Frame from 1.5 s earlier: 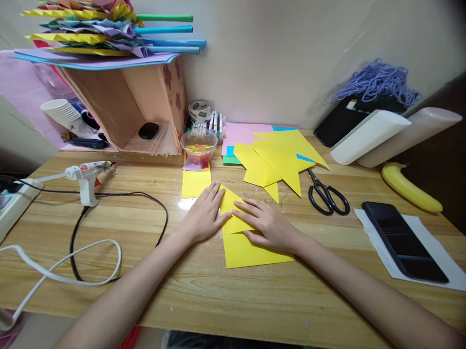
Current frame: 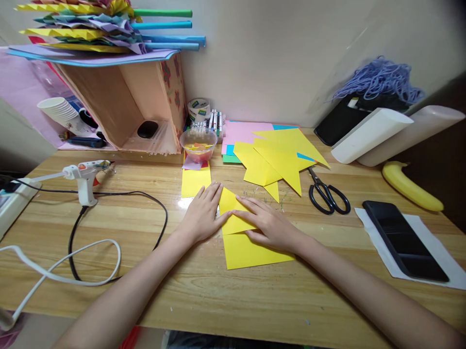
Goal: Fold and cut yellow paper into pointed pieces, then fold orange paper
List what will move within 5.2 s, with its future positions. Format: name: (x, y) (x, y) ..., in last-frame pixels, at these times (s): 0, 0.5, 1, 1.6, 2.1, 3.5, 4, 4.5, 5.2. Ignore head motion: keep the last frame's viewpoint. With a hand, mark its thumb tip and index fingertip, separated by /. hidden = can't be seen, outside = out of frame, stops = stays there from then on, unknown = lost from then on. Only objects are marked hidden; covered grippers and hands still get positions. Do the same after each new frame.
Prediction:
yellow paper sheet: (243, 237) (243, 237) (243, 236) (249, 234) (250, 234) (250, 235) (256, 239) (268, 212) (198, 157)
black scissors: (325, 193) (325, 193) (325, 193) (325, 193) (325, 193) (325, 193) (325, 193) (321, 191) (264, 221)
right hand: (250, 229)/(233, 212) (249, 230)/(233, 212) (249, 239)/(243, 221) (274, 248)/(281, 244) (265, 212)/(266, 216) (267, 217)/(269, 222) (313, 218)/(314, 224) (323, 195)/(331, 198) (276, 220)/(250, 227)

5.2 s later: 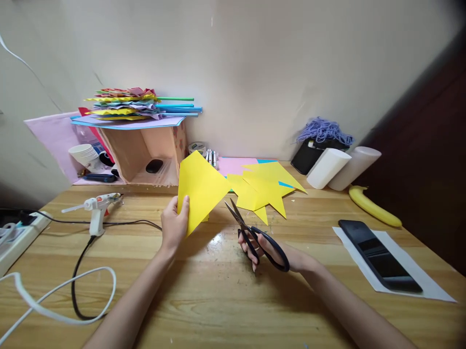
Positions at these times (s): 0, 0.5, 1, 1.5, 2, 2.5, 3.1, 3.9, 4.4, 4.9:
yellow paper sheet: (199, 188) (214, 194) (214, 196) (214, 197) (213, 198) (219, 202) (219, 203) (220, 209) (225, 214) (223, 214)
left hand: (190, 199)/(191, 203) (200, 205)/(199, 209) (201, 206)/(202, 208) (202, 206)/(203, 208) (202, 205)/(203, 207) (207, 208)/(208, 212) (208, 208)/(209, 211) (213, 211)/(213, 216) (218, 215)/(219, 220) (217, 214)/(218, 220)
right hand: (258, 233)/(242, 244) (249, 233)/(237, 246) (247, 234)/(238, 247) (239, 238)/(245, 249) (239, 237)/(243, 246) (244, 234)/(240, 249) (243, 238)/(241, 249) (239, 236)/(241, 245) (243, 232)/(240, 246) (237, 235)/(241, 246)

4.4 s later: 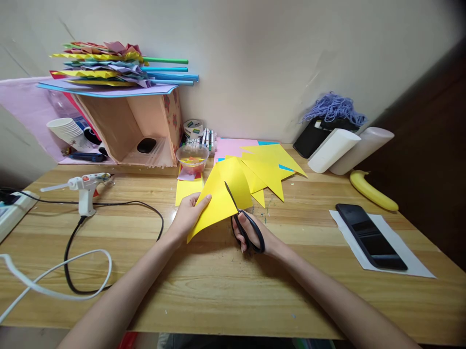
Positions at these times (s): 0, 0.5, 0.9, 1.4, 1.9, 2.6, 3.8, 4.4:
yellow paper sheet: (221, 196) (218, 196) (211, 205) (211, 213) (212, 218) (207, 231) (201, 239) (203, 220)
black scissors: (243, 219) (241, 218) (237, 223) (236, 223) (237, 222) (233, 225) (220, 219) (267, 184)
left hand: (213, 196)/(214, 201) (212, 196)/(213, 202) (206, 192)/(204, 204) (210, 195)/(205, 208) (212, 196)/(211, 209) (208, 194)/(208, 205) (204, 192)/(200, 207) (189, 190)/(189, 183)
right hand: (238, 214)/(235, 228) (232, 217)/(236, 227) (231, 222)/(230, 233) (227, 224)/(228, 231) (233, 222)/(226, 229) (223, 228)/(227, 232) (213, 215)/(205, 225) (258, 190)/(269, 191)

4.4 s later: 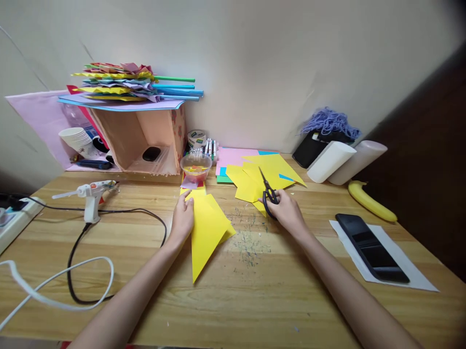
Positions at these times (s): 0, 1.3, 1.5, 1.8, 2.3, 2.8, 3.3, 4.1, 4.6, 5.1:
yellow paper sheet: (207, 229) (213, 238) stops
black scissors: (269, 193) (239, 227) (258, 212) (260, 209) (255, 228) (255, 228) (255, 228) (253, 227) stops
yellow paper sheet: (260, 180) (223, 210) (224, 204) (205, 182) (216, 183) (216, 185) (217, 186) (216, 187) (223, 193) (220, 196)
left hand: (194, 198)/(193, 191) (224, 215)/(227, 214) (222, 219)/(223, 214) (208, 199)/(205, 197) (211, 202)/(208, 201) (212, 204)/(209, 203) (212, 204)/(210, 205) (212, 204)/(210, 206) (217, 209)/(216, 209) (215, 207)/(215, 210)
right hand: (260, 199)/(272, 200) (227, 235)/(235, 230) (248, 212)/(251, 216) (262, 206)/(251, 216) (261, 224)/(244, 239) (262, 224)/(245, 240) (262, 225)/(245, 242) (248, 230)/(251, 238) (255, 230)/(245, 242) (246, 230)/(247, 239)

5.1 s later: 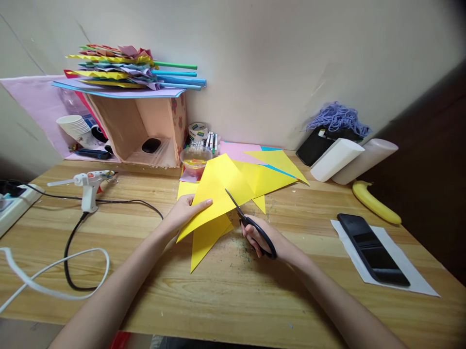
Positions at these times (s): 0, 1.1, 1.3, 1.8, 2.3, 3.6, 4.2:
black scissors: (248, 224) (245, 227) (246, 227) (245, 223) (246, 225) (240, 230) (233, 221)
yellow paper sheet: (218, 190) (221, 196) (223, 200) (222, 200) (223, 206) (214, 228) (210, 226)
right hand: (243, 226)/(244, 234) (245, 226)/(237, 238) (247, 224)/(238, 239) (241, 225)/(239, 237) (240, 224)/(239, 236) (235, 231)/(235, 244) (231, 214)/(235, 242)

